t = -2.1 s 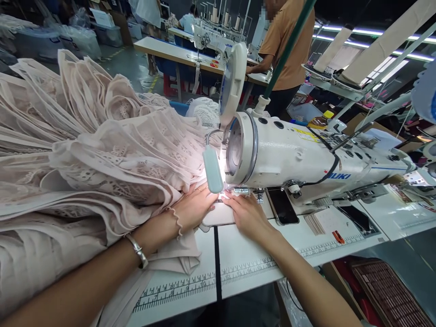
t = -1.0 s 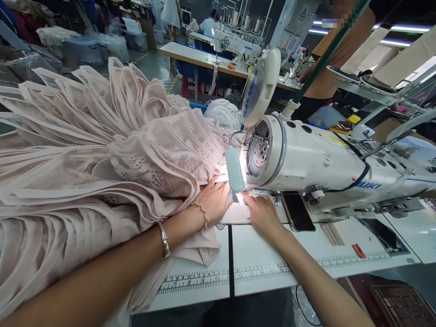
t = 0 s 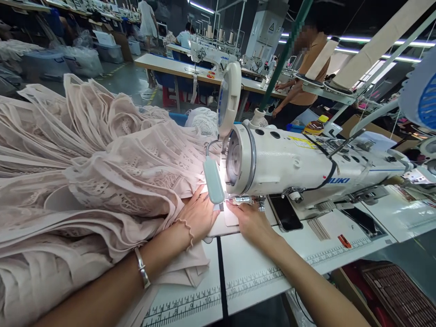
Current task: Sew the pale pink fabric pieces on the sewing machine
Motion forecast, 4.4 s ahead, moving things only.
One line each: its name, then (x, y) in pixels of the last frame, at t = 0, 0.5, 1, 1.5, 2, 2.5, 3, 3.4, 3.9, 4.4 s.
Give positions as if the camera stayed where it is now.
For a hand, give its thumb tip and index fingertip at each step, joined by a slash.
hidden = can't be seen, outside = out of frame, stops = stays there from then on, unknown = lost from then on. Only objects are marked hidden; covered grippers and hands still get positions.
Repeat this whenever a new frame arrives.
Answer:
pale pink lace garment piece: (146, 168) (143, 168) (143, 168) (145, 165) (159, 157) (159, 157) hidden hidden hidden hidden
pale pink lace garment piece: hidden hidden hidden (119, 194) (119, 194) (131, 180) (131, 188) (121, 179) (136, 187) (141, 187)
small pale pink fabric tab: hidden hidden hidden hidden hidden hidden (333, 221) (329, 225) (240, 218) (231, 221)
left hand: (215, 207)/(220, 197) (216, 207)/(219, 198) (216, 207)/(219, 199) (204, 197)/(210, 201) (146, 252)/(158, 264) (205, 236)/(219, 219) (204, 230)/(217, 217) (211, 223)/(216, 218) (226, 246)/(236, 232) (217, 229)/(226, 217)
right hand: (244, 214)/(226, 204) (241, 214)/(226, 203) (242, 213)/(227, 203) (239, 209)/(233, 207) (226, 285)/(231, 288) (274, 222)/(273, 226) (337, 224)/(332, 231) (331, 220)/(330, 226) (243, 218)/(244, 228) (235, 215)/(235, 219)

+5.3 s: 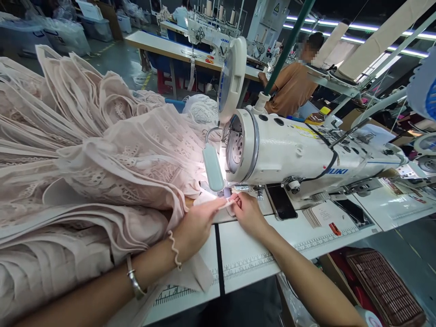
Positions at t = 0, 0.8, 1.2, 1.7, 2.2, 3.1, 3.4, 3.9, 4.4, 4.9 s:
pale pink lace garment piece: (140, 171) (138, 172) (136, 171) (134, 171) (128, 165) (127, 163) (127, 164) (132, 161) (137, 164) (141, 164)
left hand: (209, 210)/(226, 202) (215, 216)/(227, 207) (222, 217)/(228, 209) (219, 215)/(228, 204) (218, 213)/(228, 204) (218, 209)/(226, 198) (217, 207)/(225, 199) (207, 198)/(213, 204) (208, 198)/(214, 203) (212, 201)/(215, 203)
right hand: (231, 200)/(232, 205) (232, 206)/(225, 204) (235, 205)/(222, 198) (240, 204)/(223, 196) (241, 203)/(222, 194) (239, 200)/(223, 195) (238, 201)/(224, 196) (239, 206)/(222, 199) (241, 208)/(223, 200) (240, 204)/(224, 198)

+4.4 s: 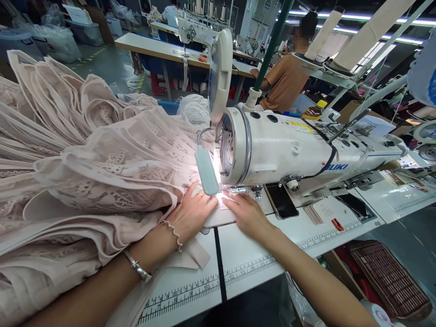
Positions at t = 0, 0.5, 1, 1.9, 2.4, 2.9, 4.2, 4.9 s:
pale pink lace garment piece: (129, 171) (134, 170) (114, 177) (115, 176) (119, 176) (119, 171) (132, 162) (140, 166)
left hand: (205, 201)/(212, 206) (209, 205)/(213, 206) (214, 206)/(219, 206) (215, 209)/(216, 213) (215, 209)/(216, 211) (212, 209)/(217, 209) (204, 203)/(216, 201) (212, 198)/(213, 193)
right hand: (241, 209)/(222, 202) (239, 205)/(222, 200) (239, 204)/(226, 205) (227, 207)/(226, 210) (230, 203)/(229, 210) (236, 210)/(222, 215) (237, 206)/(220, 201) (240, 204)/(224, 194)

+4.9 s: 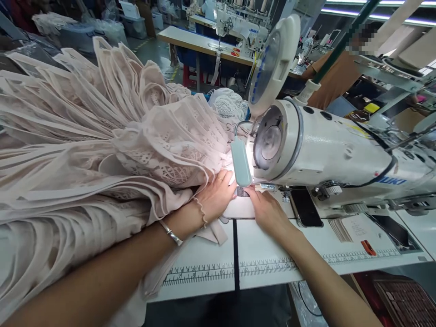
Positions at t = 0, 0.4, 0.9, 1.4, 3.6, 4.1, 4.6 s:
pale pink lace garment piece: (174, 150) (175, 146) (178, 145) (181, 137) (187, 132) (190, 125) (190, 125)
pale pink lace garment piece: hidden hidden hidden hidden (162, 157) (177, 150) (168, 149)
small pale pink fabric tab: (244, 189) (249, 192) (248, 204) (247, 204) hidden hidden hidden
left hand: (233, 191)/(234, 186) (235, 190)/(235, 186) (235, 187)/(235, 187) (233, 176)/(233, 186) (228, 180)/(232, 186) (190, 224)/(202, 223) (221, 212)/(231, 203)
right hand: (259, 202)/(244, 190) (258, 199)/(249, 193) (260, 204)/(243, 192) (261, 205)/(243, 192) (248, 200)/(245, 197) (252, 227)/(257, 233) (347, 225)/(353, 227)

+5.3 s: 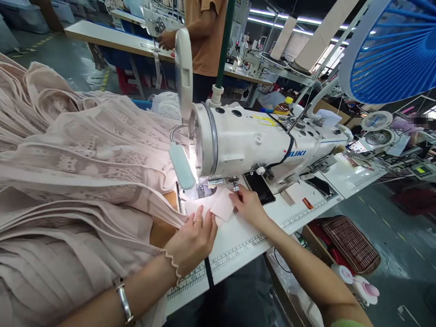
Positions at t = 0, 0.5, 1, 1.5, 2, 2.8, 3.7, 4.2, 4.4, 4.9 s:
small pale pink fabric tab: (223, 204) (213, 203) (209, 204) (207, 201) (209, 198) (209, 197) (209, 195) (201, 196) stops
left hand: (205, 226)/(215, 215) (197, 218)/(206, 204) (189, 216)/(207, 205) (197, 214)/(207, 204) (202, 212)/(210, 200) (200, 208)/(209, 197) (201, 206)/(209, 194) (190, 198)/(193, 200) (190, 201)/(197, 200) (197, 203)/(200, 207)
right hand: (231, 194)/(230, 197) (222, 202)/(220, 207) (211, 195)/(213, 202) (209, 201)/(205, 202) (220, 198)/(205, 194) (223, 197)/(203, 192) (223, 195)/(204, 192) (222, 199)/(204, 198) (222, 198)/(206, 195) (221, 197)/(208, 202)

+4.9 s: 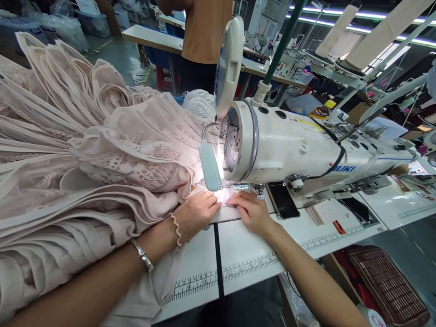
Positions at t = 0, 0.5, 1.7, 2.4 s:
pale pink lace garment piece: (140, 159) (139, 160) (142, 156) (151, 149)
left hand: (215, 205)/(217, 208) (215, 206)/(217, 211) (211, 199)/(216, 199) (216, 197)/(216, 187)
right hand: (240, 202)/(226, 205) (238, 208)/(224, 210) (239, 205)/(221, 197) (238, 203)/(224, 195)

